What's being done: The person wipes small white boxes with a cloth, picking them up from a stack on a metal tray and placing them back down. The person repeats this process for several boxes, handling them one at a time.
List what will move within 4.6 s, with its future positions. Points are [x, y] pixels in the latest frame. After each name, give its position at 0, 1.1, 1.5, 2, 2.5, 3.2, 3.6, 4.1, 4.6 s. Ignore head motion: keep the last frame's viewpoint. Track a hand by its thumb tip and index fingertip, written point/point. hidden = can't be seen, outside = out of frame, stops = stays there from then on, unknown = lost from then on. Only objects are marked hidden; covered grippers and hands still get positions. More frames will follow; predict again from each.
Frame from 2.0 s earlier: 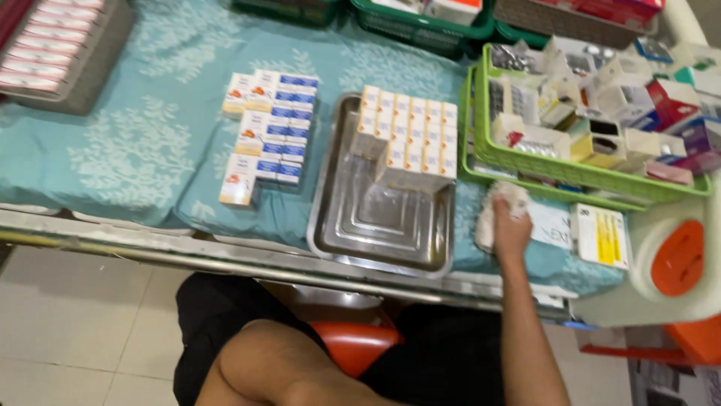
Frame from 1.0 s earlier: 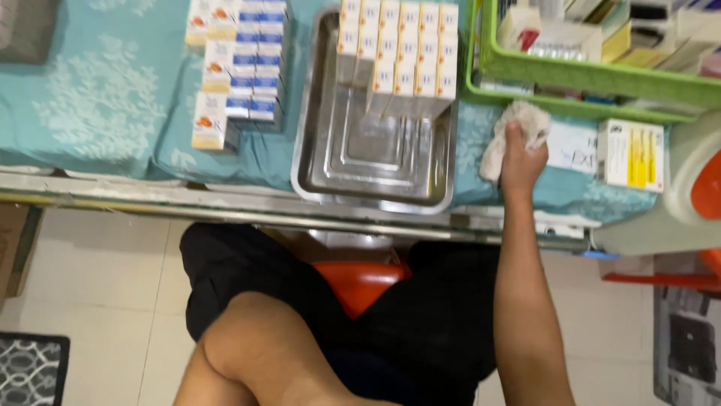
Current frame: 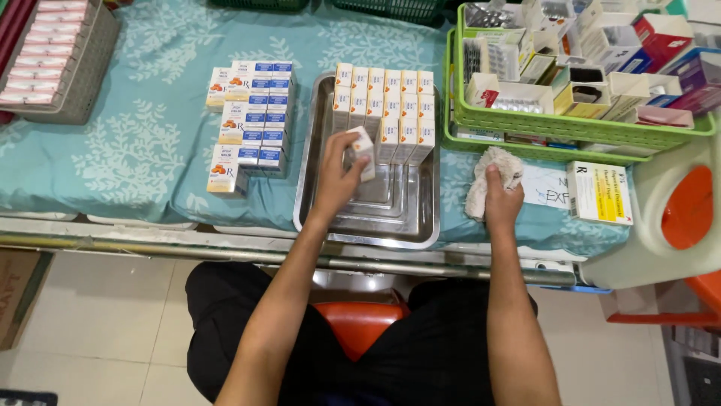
white cleaning cloth: [492, 178] [361, 203] [389, 185] [378, 203] [372, 198] [406, 168] [422, 160] [414, 188] [416, 191]
small white and orange medicine box: [360, 152] [371, 165] [368, 159] [371, 170] [371, 179] [375, 176] [388, 184] [388, 176] [393, 203]
left hand: [368, 159]/[361, 137] [341, 145]/[380, 136] [371, 154]/[375, 149] [360, 158]/[369, 157] [355, 167]/[375, 172] [355, 154]/[380, 156] [365, 159]/[394, 167] [371, 187]/[376, 144] [398, 222]/[400, 166]
right hand: [489, 167]/[499, 165] [359, 210]/[340, 186] [380, 207]/[387, 166] [376, 220]/[371, 177] [380, 214]/[364, 183] [385, 189]/[396, 153] [408, 162]/[423, 134] [395, 181]/[402, 182] [398, 185]/[404, 176]

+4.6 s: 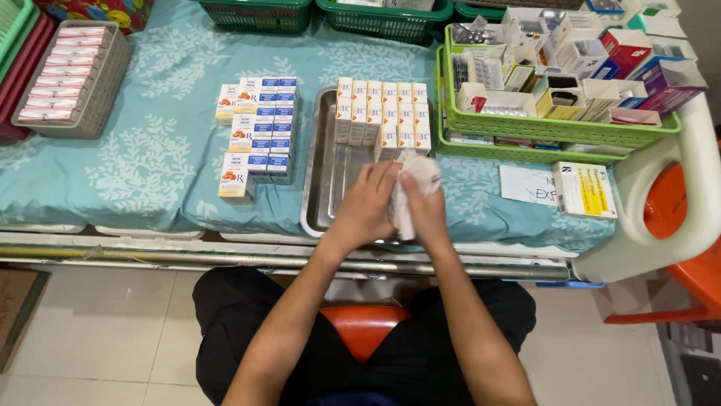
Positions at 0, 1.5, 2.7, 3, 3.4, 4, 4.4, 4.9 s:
white cleaning cloth: [415, 186] [424, 183] [416, 227] [427, 209] [412, 202] [397, 195] [416, 223] [404, 263]
small white and orange medicine box: [394, 197] [395, 193] [396, 190] [401, 197] [378, 189] [377, 220] [380, 214] [360, 245]
left hand: [399, 217]/[400, 162] [408, 228]/[395, 159] [409, 230]/[392, 159] [412, 237]/[394, 165] [388, 227]/[375, 162] [382, 247]/[381, 169] [376, 250]/[382, 182] [371, 288]/[346, 227]
right hand: [399, 180]/[403, 173] [411, 172]/[403, 172] [424, 179]/[391, 185] [424, 190]/[387, 192] [406, 198]/[409, 179] [387, 220]/[384, 181] [402, 216]/[406, 202] [387, 249]/[389, 246]

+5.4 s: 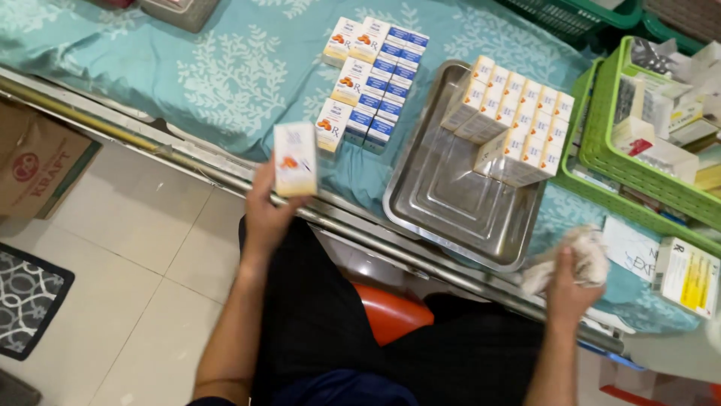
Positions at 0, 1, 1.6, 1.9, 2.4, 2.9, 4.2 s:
white cleaning cloth: [575, 259] [576, 253] [571, 255] [566, 251] [574, 258] [510, 194] [476, 202]
small white and orange medicine box: [295, 160] [326, 80] [345, 88] stops
small white and orange medicine box: [501, 151] [501, 151] [501, 151] [501, 151] [481, 159] [480, 220] [495, 180]
left hand: [315, 199]/[293, 158] [322, 107]/[317, 77] [439, 149]/[453, 132] [477, 176]/[509, 139] [488, 151]/[491, 129] [501, 193]/[512, 182] [485, 165]/[502, 166]
right hand: [563, 249]/[566, 244] [569, 245]/[588, 238] [558, 243]/[579, 240] [553, 240]/[579, 235] [583, 240]/[584, 240] [485, 208]/[503, 170] [465, 218]/[476, 177]

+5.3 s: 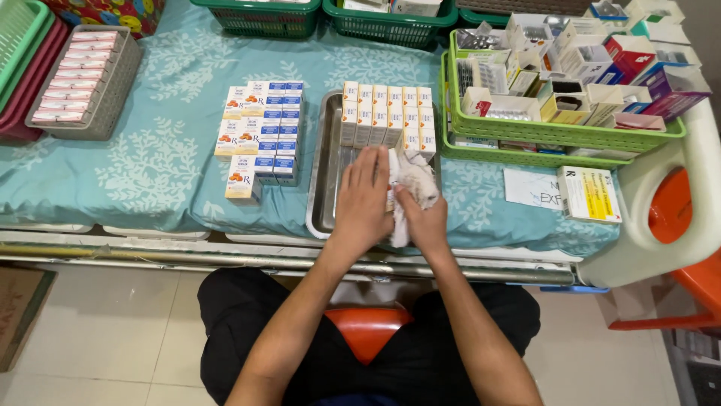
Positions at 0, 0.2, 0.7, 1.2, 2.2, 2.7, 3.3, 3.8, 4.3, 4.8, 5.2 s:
white cleaning cloth: [412, 186] [409, 186] [435, 191] [440, 189] [427, 205] [416, 199] [366, 197] [382, 171] [394, 191] [406, 182] [385, 193]
small white and orange medicine box: [391, 180] [391, 191] [404, 199] [376, 187] [396, 211] [387, 192] [370, 213] [391, 207] [377, 186] [378, 186] [374, 196]
left hand: [387, 213]/[383, 149] [389, 202]/[389, 154] [418, 233]/[399, 161] [395, 232]/[372, 154] [411, 257]/[390, 176] [388, 219]/[383, 172] [352, 200]/[365, 187] [381, 196]/[386, 181] [364, 171]/[379, 167] [370, 167]/[380, 163] [368, 173]/[382, 167]
right hand: [394, 189]/[406, 171] [391, 193]/[409, 159] [421, 178]/[412, 183] [440, 174]/[460, 166] [435, 181]/[411, 195] [402, 207]/[414, 189] [379, 208]/[369, 173] [387, 184]/[383, 154] [385, 195]/[402, 168] [393, 183]/[403, 171] [398, 171]/[414, 152]

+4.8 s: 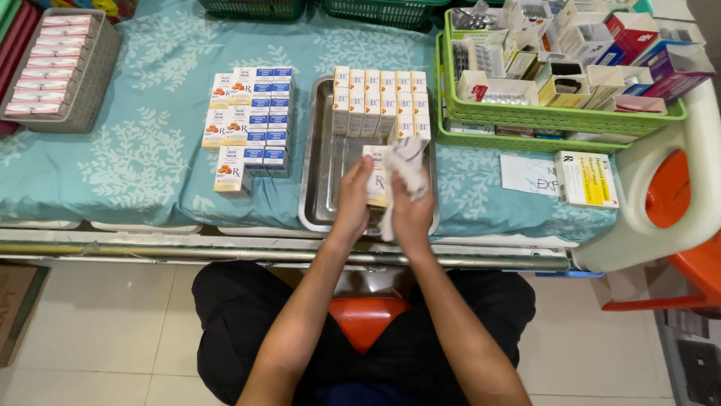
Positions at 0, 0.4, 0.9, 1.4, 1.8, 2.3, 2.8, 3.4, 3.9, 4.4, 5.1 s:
white cleaning cloth: [406, 171] [384, 182] [387, 158] [348, 198] [352, 208] [398, 141] [402, 139] [420, 138] [408, 154] [387, 217] [466, 184]
small white and orange medicine box: [377, 175] [373, 186] [376, 189] [371, 176] [370, 176] [376, 174] [381, 166] [386, 167] [381, 171] [361, 169] [365, 188]
left hand: [369, 156]/[379, 152] [366, 162]/[381, 156] [357, 164]/[381, 159] [344, 160]/[372, 153] [335, 164]/[368, 162] [358, 159]/[374, 158] [383, 164]/[382, 156] [375, 161]/[382, 151] [370, 163]/[381, 152] [338, 163]/[359, 155] [342, 175]/[361, 170]
right hand: [393, 172]/[403, 160] [398, 161]/[415, 140] [384, 177]/[396, 139] [369, 206]/[350, 174] [374, 212]/[353, 178] [394, 164]/[399, 128] [388, 152]/[406, 127] [410, 139]/[418, 127] [406, 142]/[401, 145] [377, 211]/[381, 205] [446, 199]/[479, 165]

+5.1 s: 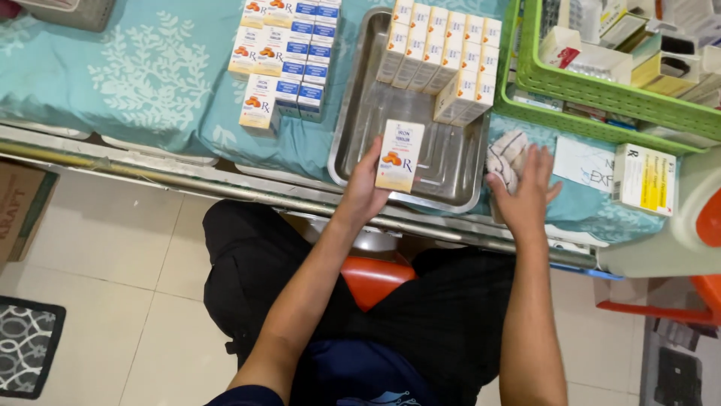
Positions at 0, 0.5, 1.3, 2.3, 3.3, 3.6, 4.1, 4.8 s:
white cleaning cloth: [506, 164] [525, 181] stops
small white and orange medicine box: [399, 156] [368, 216] [236, 108] [244, 109] stops
small white and orange medicine box: [457, 97] [457, 97] [457, 97] [457, 97] [477, 112] [470, 115] [548, 172] [543, 212]
left hand: [375, 138]/[397, 134] [349, 219]/[360, 203] [221, 126]/[225, 120] [225, 137]/[216, 124] [366, 286]/[365, 281] [368, 282]/[368, 277] [455, 227]/[462, 222] [519, 165]/[533, 178]
right hand: [484, 180]/[531, 146] [358, 245]/[383, 186] [358, 280]/[366, 256] [374, 264]/[370, 260] [455, 125]/[471, 111] [450, 127]/[468, 105] [572, 160]/[564, 145] [565, 185]/[559, 164]

